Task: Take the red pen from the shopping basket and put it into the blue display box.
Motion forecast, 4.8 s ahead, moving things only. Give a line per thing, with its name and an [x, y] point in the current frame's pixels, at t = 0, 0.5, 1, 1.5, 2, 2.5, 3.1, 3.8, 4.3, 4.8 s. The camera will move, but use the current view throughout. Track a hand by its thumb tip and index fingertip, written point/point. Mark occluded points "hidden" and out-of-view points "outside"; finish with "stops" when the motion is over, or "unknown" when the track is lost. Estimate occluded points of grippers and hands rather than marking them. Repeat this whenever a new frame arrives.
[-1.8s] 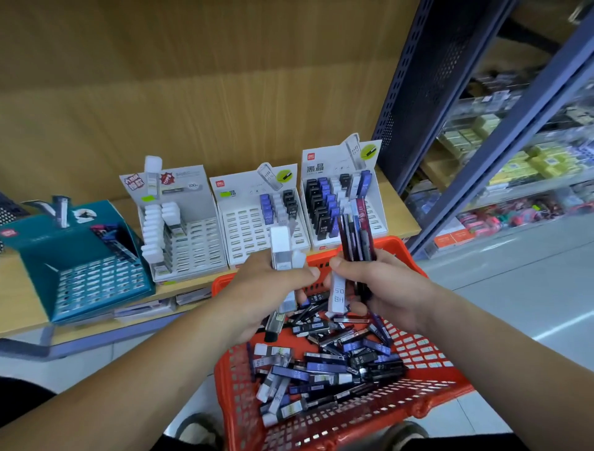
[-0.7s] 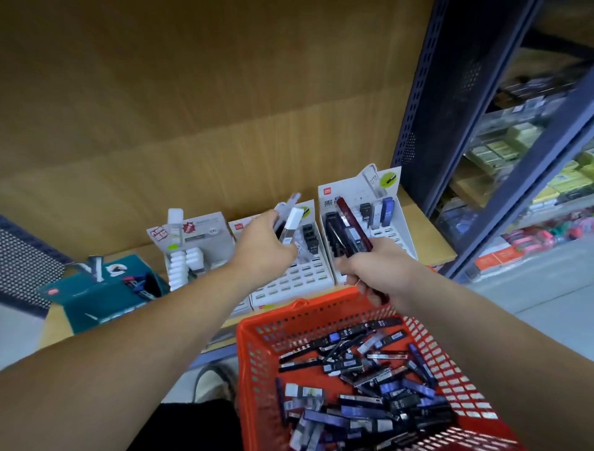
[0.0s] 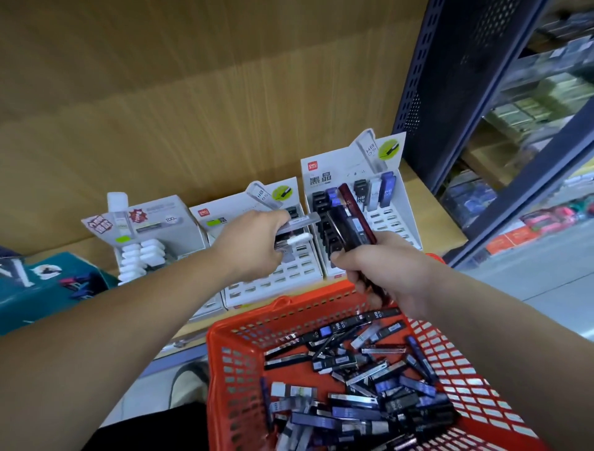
bunch of dark and red lead refill cases: [352, 231] [351, 231] [348, 232] [347, 233] [339, 242] [364, 223] [349, 234] [355, 202] [249, 201] [149, 225]
small bunch of assorted lead refill cases: [291, 231] [290, 220] [288, 218] [265, 200] [261, 249] [245, 238] [259, 255] [265, 264] [129, 321] [18, 321]
white-capped lead refill case: [293, 241] [294, 226] [291, 224] [271, 196] [262, 213] [248, 215] [262, 223] [300, 255] [205, 269] [133, 280]
white-capped lead refill case: hidden hidden hidden hidden [268, 252] [248, 251] [262, 260] [247, 315] [141, 338] [44, 309]
translucent HB 0.5 lead refill case: hidden hidden hidden hidden hidden hidden hidden [281, 227] [142, 260] [8, 276]
left hand: [282, 246]/[278, 238] [287, 237]/[280, 233] [288, 233]/[284, 226] [287, 216]/[272, 215] [302, 233]/[295, 223] [279, 236]/[272, 220] [309, 239]/[295, 234] [339, 276]/[310, 267] [191, 320]/[178, 310] [71, 302]/[62, 296]
right hand: [333, 260]/[344, 264] [332, 264]/[344, 267] [329, 266]/[340, 267] [321, 262]/[332, 264] [307, 270]/[316, 270] [335, 247]/[337, 252] [313, 268]/[338, 275] [307, 221]/[311, 233] [205, 234]/[230, 235] [144, 253]/[152, 256]

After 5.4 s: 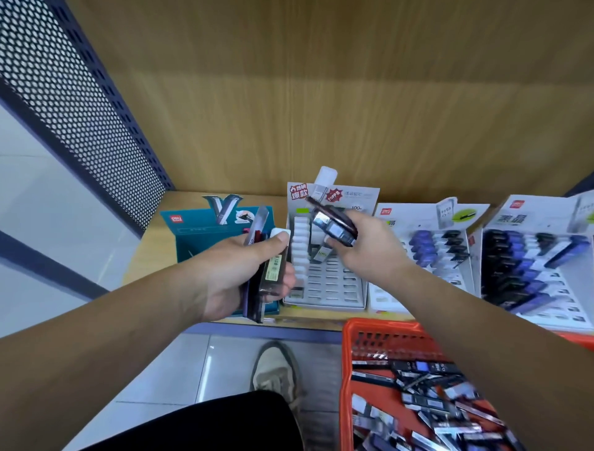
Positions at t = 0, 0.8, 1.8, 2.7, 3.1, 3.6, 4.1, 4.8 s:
bunch of dark and red lead refill cases: [333, 222] [352, 203] [373, 196] [326, 227] [352, 236] [379, 254] [397, 221] [508, 235]
small bunch of assorted lead refill cases: [255, 267] [271, 259] [261, 261] [265, 266] [259, 236] [282, 231] [323, 272] [376, 218]
white-capped lead refill case: [325, 250] hidden [317, 236] hidden hidden hidden hidden hidden
white-capped lead refill case: [275, 263] [297, 258] [335, 238] [318, 248] [316, 254] hidden hidden hidden
translucent HB 0.5 lead refill case: [256, 230] [283, 222] [271, 228] [271, 235] [265, 207] [287, 191] [337, 252] [426, 232]
purple lead refill case: hidden hidden hidden [248, 289] [257, 273] [271, 248] hidden hidden
left hand: [292, 236]/[288, 253] [321, 249]/[312, 253] [296, 260]/[290, 261] [295, 260]/[292, 263] [295, 235]/[286, 235] [314, 210]/[317, 232] [365, 302]/[339, 290] [412, 235]/[403, 242]
right hand: [330, 242]/[329, 225] [326, 217]/[332, 227] [355, 225]/[363, 226] [323, 244]/[325, 233] [327, 265]/[334, 257] [349, 266]/[336, 264] [360, 226]/[352, 233] [459, 230]/[453, 244]

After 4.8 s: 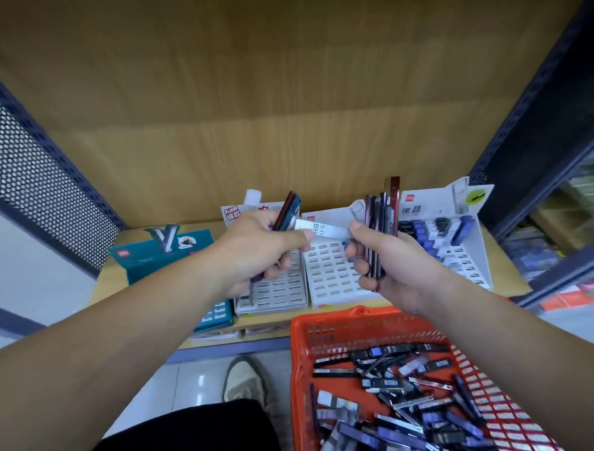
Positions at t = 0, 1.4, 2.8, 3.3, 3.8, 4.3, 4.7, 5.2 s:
bunch of dark and red lead refill cases: [381, 223] [539, 265] [517, 270] [516, 268] [492, 267] [498, 263] [500, 265] [487, 277]
small bunch of assorted lead refill cases: [281, 225] [475, 211] [472, 220] [467, 217] [476, 221] [462, 209] [468, 203] [479, 231]
slim teal refill case: [291, 216] hidden [481, 217] [474, 214] [482, 216] [469, 202] [471, 200] [485, 228]
left hand: [312, 234]/[305, 240] [471, 220]/[467, 219] [499, 237]/[482, 243] [497, 230]/[478, 240] [514, 240]/[488, 244] [488, 223]/[476, 230] [490, 234]/[474, 231] [495, 256]/[482, 257]
right hand: [348, 225]/[348, 236] [512, 273]/[529, 288] [492, 279]/[479, 283] [497, 285]/[466, 273] [469, 284]/[476, 285] [474, 277]/[482, 279] [474, 280]/[486, 278] [471, 290]/[477, 290]

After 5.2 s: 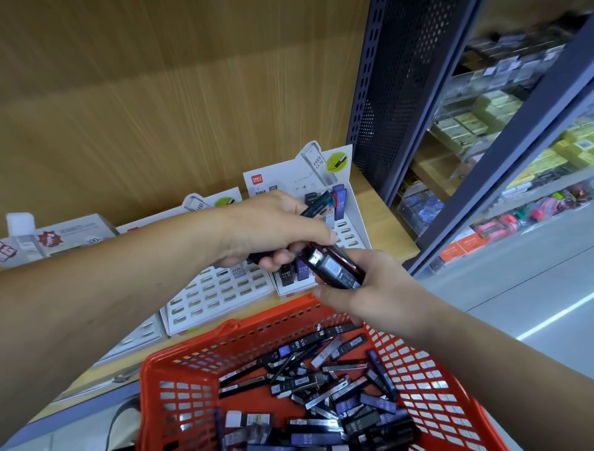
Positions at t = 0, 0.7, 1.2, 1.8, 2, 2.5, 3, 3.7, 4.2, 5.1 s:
bunch of dark and red lead refill cases: [334, 266] [328, 272] [327, 256] [372, 238] [376, 226] [391, 238] [370, 158] [331, 186] [313, 184] [293, 216]
small bunch of assorted lead refill cases: [308, 214] [310, 215] [310, 182] [244, 202] [234, 206] [236, 251] [259, 209] [278, 241] [262, 239] [239, 185]
black HB lead refill case: hidden hidden [306, 238] [305, 222] [298, 225] [298, 276] [317, 203] [324, 213] [315, 215] hidden
purple lead refill case: hidden hidden hidden [224, 243] hidden hidden hidden [257, 278] [243, 277] hidden
slim teal refill case: [315, 208] [316, 210] [316, 178] [253, 192] [244, 198] [248, 248] [265, 203] [283, 241] [268, 241] [243, 187]
left hand: [333, 241]/[313, 247] [340, 251]/[316, 247] [339, 190]/[318, 213] [276, 208]/[269, 217] [267, 210]/[264, 222] [276, 291]/[267, 274] [294, 221]/[284, 222] [295, 228]/[307, 242] [280, 231]/[286, 240] [285, 203]/[261, 205]
right hand: [316, 288]/[325, 285] [317, 295]/[319, 287] [304, 289]/[317, 279] [340, 234]/[354, 264] [338, 216]/[337, 224] [336, 243]/[345, 245] [339, 182]/[347, 179] [329, 207]/[326, 198] [312, 203]/[315, 199] [269, 255]/[282, 244]

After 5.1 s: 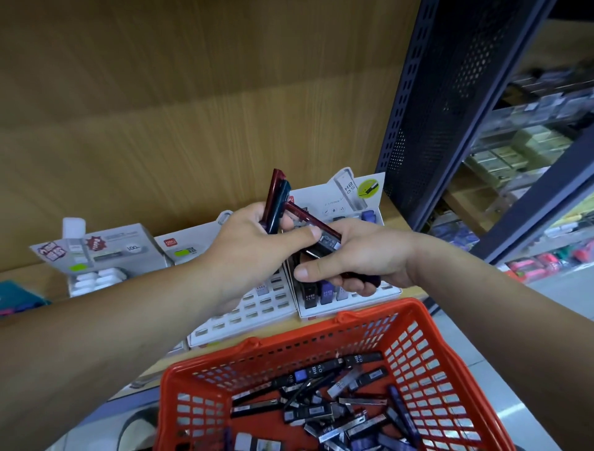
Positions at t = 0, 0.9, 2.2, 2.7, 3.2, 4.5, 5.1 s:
bunch of dark and red lead refill cases: [325, 241] [359, 206] [360, 237] [367, 242] [360, 251] [366, 206] [318, 212]
small bunch of assorted lead refill cases: [275, 206] [272, 208] [262, 210] [263, 210] [276, 219] hidden hidden
black lead refill case with barcode: [314, 247] [314, 233] [266, 254] [267, 256] [279, 266] [265, 279] [242, 266]
purple lead refill case: hidden hidden hidden hidden hidden [252, 286] [254, 249]
slim red pen-like refill case: hidden hidden [321, 246] [322, 247] [329, 266] [322, 254] [300, 271]
slim teal refill case: [278, 208] [277, 206] [264, 199] [264, 199] [278, 209] [315, 231] [291, 235]
left hand: [317, 227]/[293, 227] [293, 215]/[291, 227] [298, 222]/[295, 222] [299, 223]/[296, 225] [312, 230]/[308, 235] [290, 255]/[303, 260] [298, 249]/[287, 268]
right hand: [299, 277]/[311, 267] [333, 238]/[333, 237] [338, 249]/[319, 245] [348, 260]/[324, 247] [340, 266]/[319, 272] [336, 202]/[337, 213] [284, 212]/[291, 218]

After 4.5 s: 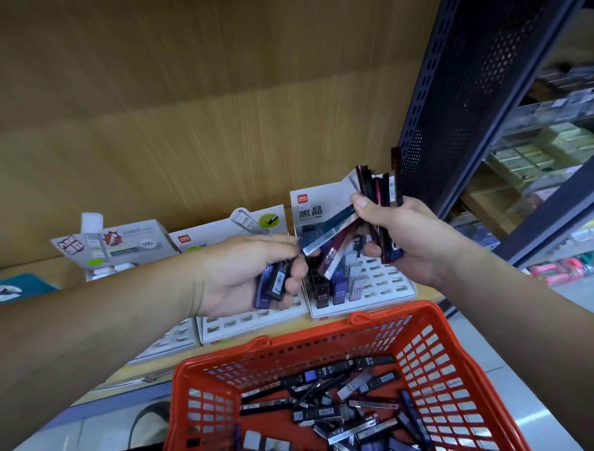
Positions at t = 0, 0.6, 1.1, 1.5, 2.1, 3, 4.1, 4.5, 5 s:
bunch of dark and red lead refill cases: [382, 205] [333, 211] [316, 223] [315, 232] [343, 230] [347, 234] [289, 245] [277, 242] [290, 292]
black lead refill case with barcode: [278, 277] [255, 264] [236, 253] [238, 259] [269, 251] [281, 265] hidden hidden hidden
purple lead refill case: [265, 284] [274, 246] [223, 270] [218, 275] [242, 224] hidden [260, 259] [265, 330] [272, 427]
slim red pen-like refill case: [336, 253] [314, 270] [308, 263] [320, 277] [355, 281] [355, 283] [296, 301] [280, 298] [285, 351]
slim teal refill case: [329, 230] [306, 234] [314, 230] [315, 241] [343, 244] [348, 247] [287, 261] [273, 257] [298, 305]
left hand: [303, 254]/[317, 259] [313, 248]/[301, 266] [246, 224]/[270, 244] [247, 234]/[260, 264] [265, 243]/[271, 232] [280, 260]/[285, 257] [253, 209]/[265, 216] [230, 249]/[232, 264] [231, 278]/[240, 286]
right hand: [352, 201]/[352, 211] [299, 209]/[306, 216] [286, 209]/[287, 216] [284, 223]/[294, 236] [314, 229]/[325, 238] [319, 231]/[325, 238] [254, 261]/[261, 251] [244, 256]/[257, 244] [256, 288]/[253, 289]

